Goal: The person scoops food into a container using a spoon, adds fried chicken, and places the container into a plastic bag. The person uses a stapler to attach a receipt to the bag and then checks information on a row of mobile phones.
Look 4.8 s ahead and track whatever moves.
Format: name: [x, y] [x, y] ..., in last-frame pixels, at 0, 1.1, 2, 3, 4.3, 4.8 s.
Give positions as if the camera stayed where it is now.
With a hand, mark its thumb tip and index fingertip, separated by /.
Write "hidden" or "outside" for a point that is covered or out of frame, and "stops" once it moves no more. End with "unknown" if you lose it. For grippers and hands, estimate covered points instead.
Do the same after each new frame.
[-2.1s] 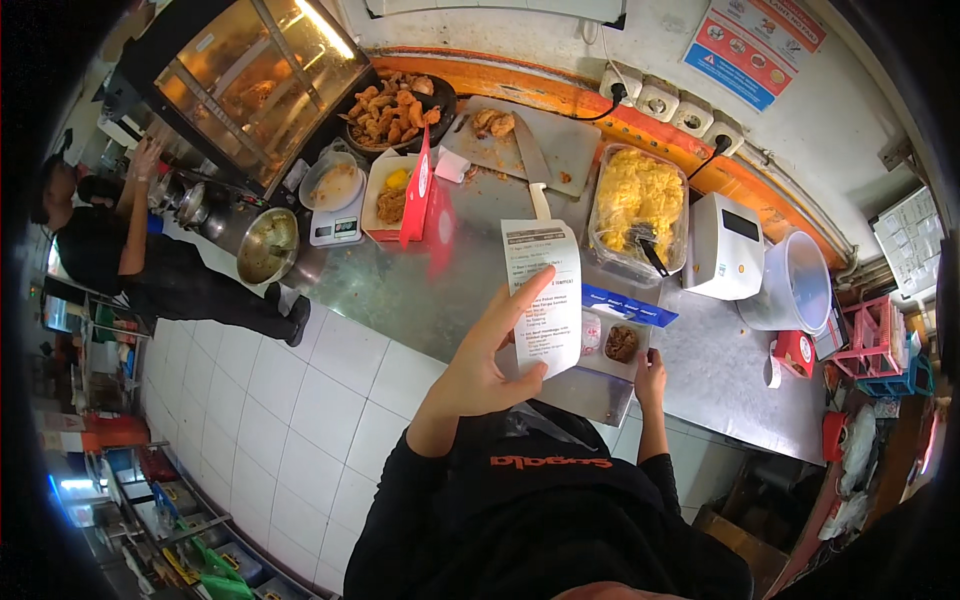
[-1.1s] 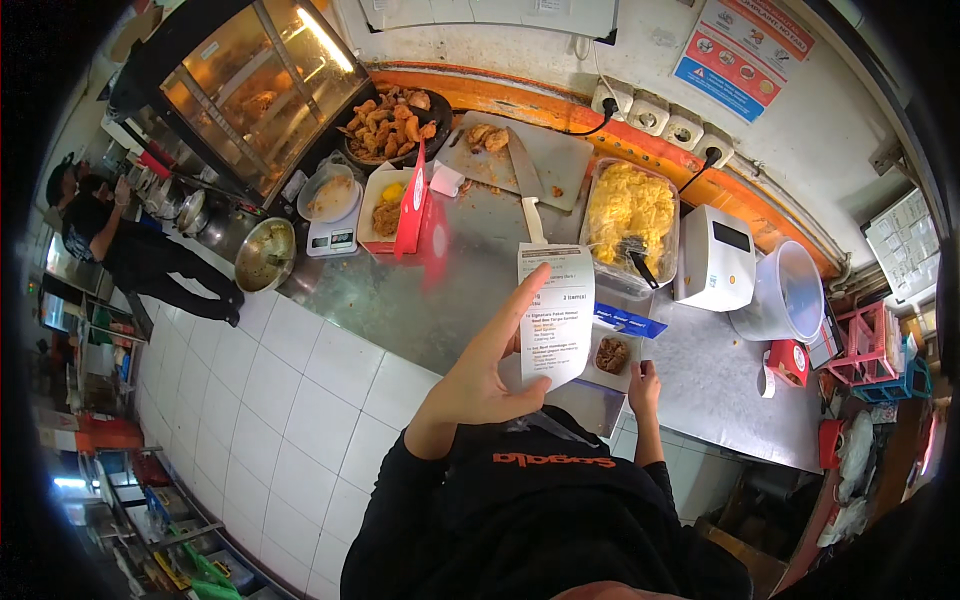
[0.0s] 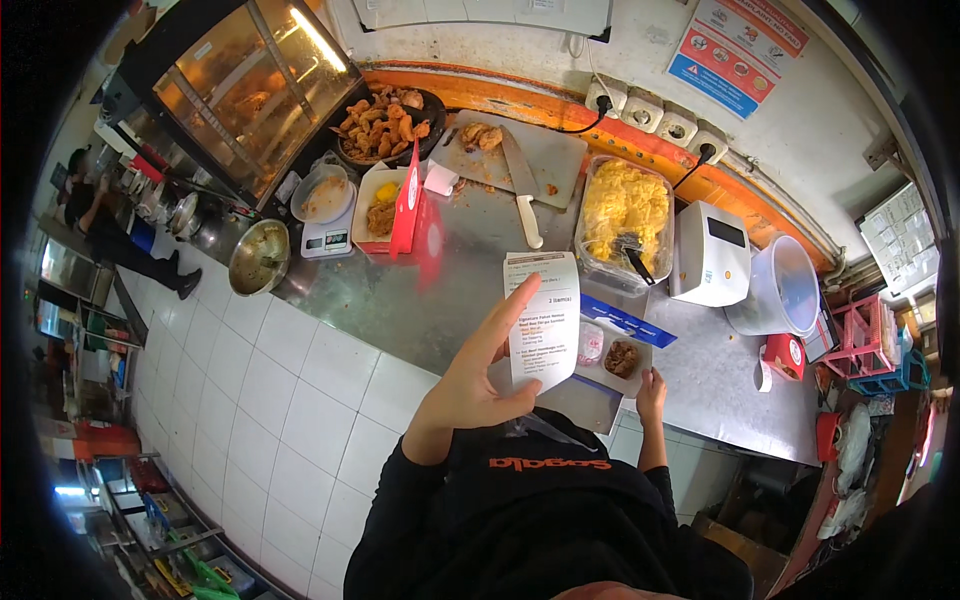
white paper receipt: [543, 321] [797, 441] [832, 383] [781, 438] [846, 413] [853, 418]
blue and white meal box with rice and chicken: [607, 357] [743, 420] [791, 407] stops
left hand: [531, 389]/[524, 278] [777, 470]/[806, 424] [824, 403]/[835, 367] [779, 439]/[784, 430] [848, 420]/[845, 405] [855, 425]/[852, 410]
right hand: [647, 369]/[644, 376] [746, 441]/[742, 434] [785, 431]/[780, 429] [842, 437]/[840, 438] unknown

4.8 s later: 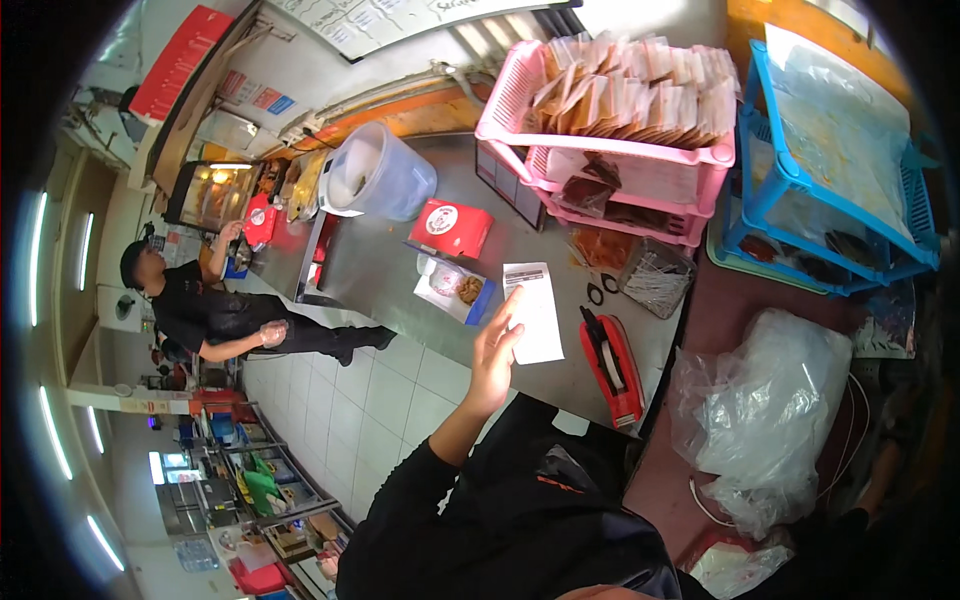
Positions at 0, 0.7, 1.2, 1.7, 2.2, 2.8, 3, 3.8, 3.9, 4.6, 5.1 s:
white paper receipt: [533, 312] [524, 315] [540, 308] [540, 304] [541, 298] [556, 313] [573, 302] [550, 291] [539, 289] [435, 332] [423, 300]
small clear plastic lid: hidden hidden hidden hidden hidden hidden hidden [871, 454] [794, 436] [439, 302] [459, 281]
left hand: [518, 328]/[514, 291] [514, 331]/[513, 293] [532, 326]/[528, 286] [531, 323]/[525, 281] [532, 322]/[519, 275] [537, 327]/[536, 279] [546, 317]/[545, 274] [524, 299]/[538, 264] [506, 298]/[528, 271] [439, 313]/[441, 325] [458, 300]/[463, 278]

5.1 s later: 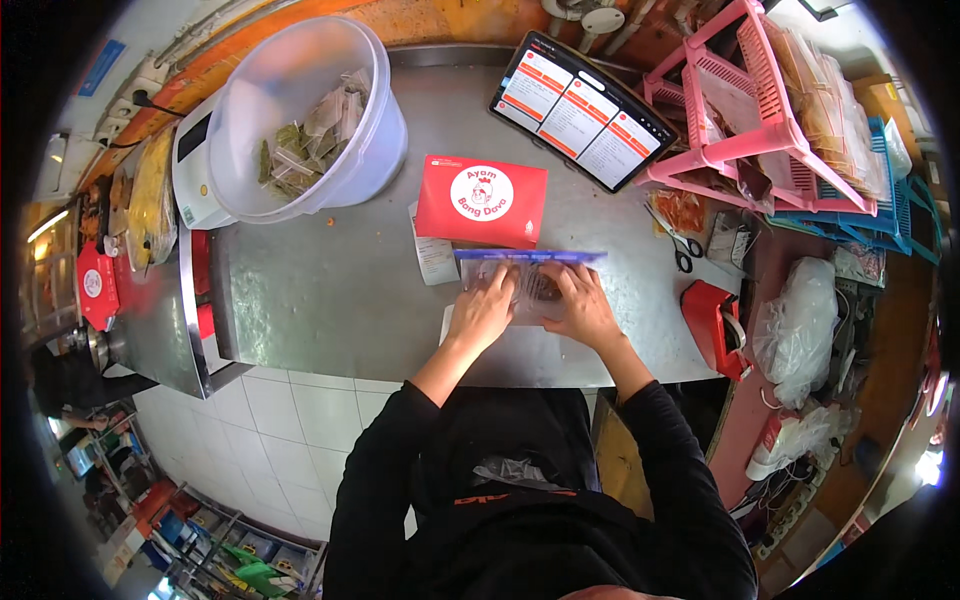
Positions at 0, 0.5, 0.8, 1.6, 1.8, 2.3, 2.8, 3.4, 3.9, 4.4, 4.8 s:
white paper receipt: [449, 322] [467, 305] [508, 316] [464, 305] [503, 321] [471, 376] [649, 347] [632, 360] [272, 313] [224, 273] [204, 301]
translucent plastic bucket of sachets: [307, 123] [307, 123] [307, 123] [307, 123] [307, 123] [307, 123] [307, 123] [307, 123] [303, 111] [338, 129] [398, 99]
left hand: [506, 305]/[510, 272] [522, 278]/[517, 268] [524, 268]/[520, 251] [518, 289]/[515, 277] [517, 288]/[516, 281] [481, 326]/[472, 307] [636, 327]/[643, 312] [622, 407]/[643, 366] [310, 375]/[249, 301] [256, 328]/[199, 264] [252, 366]/[177, 297]
right hand: [547, 318]/[544, 270] [550, 306]/[557, 260] [557, 305]/[570, 253] [560, 317]/[566, 267] [560, 307]/[558, 261] [555, 307]/[553, 267] [654, 367]/[635, 366] [653, 357]/[624, 361] [327, 183]/[336, 173] [343, 215]/[363, 202] [400, 157]/[390, 110]

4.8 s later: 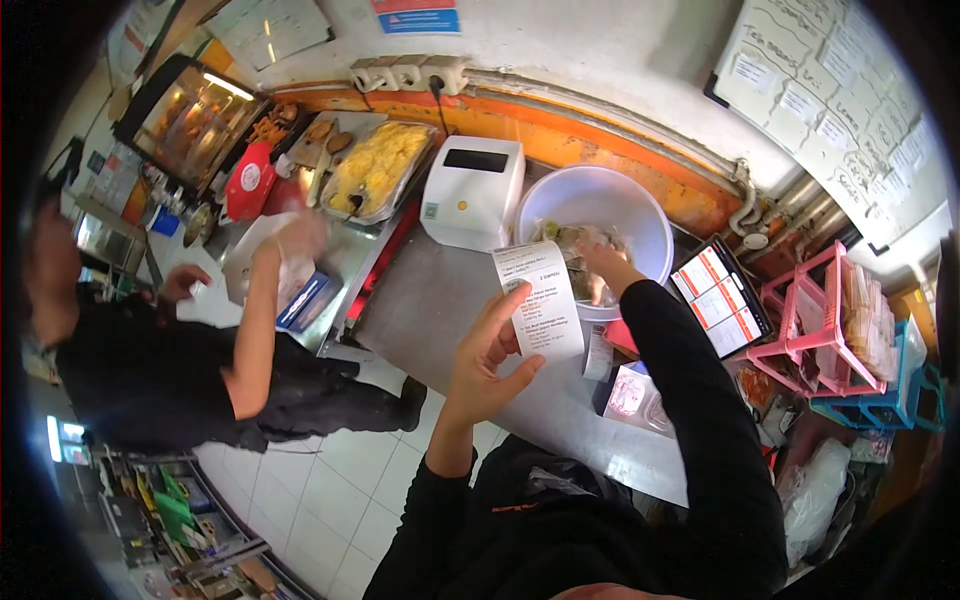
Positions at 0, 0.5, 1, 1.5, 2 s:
white paper receipt: [542, 301] [426, 310] [433, 330] [259, 312] [518, 361]
translucent plastic bucket of sachets: [594, 240] [594, 240] [594, 240] [580, 244] [557, 245]
clear sachets of green sauce: hidden [561, 227] [464, 326] [276, 307] hidden
left hand: [538, 359]/[526, 285] [459, 362]/[435, 318] [442, 331]/[449, 326] [272, 314]/[271, 324] [514, 371]/[502, 355]
right hand: [579, 281]/[581, 243] [566, 210]/[571, 213] [458, 296]/[468, 303] [629, 235]/[642, 225] [696, 359]/[699, 353]

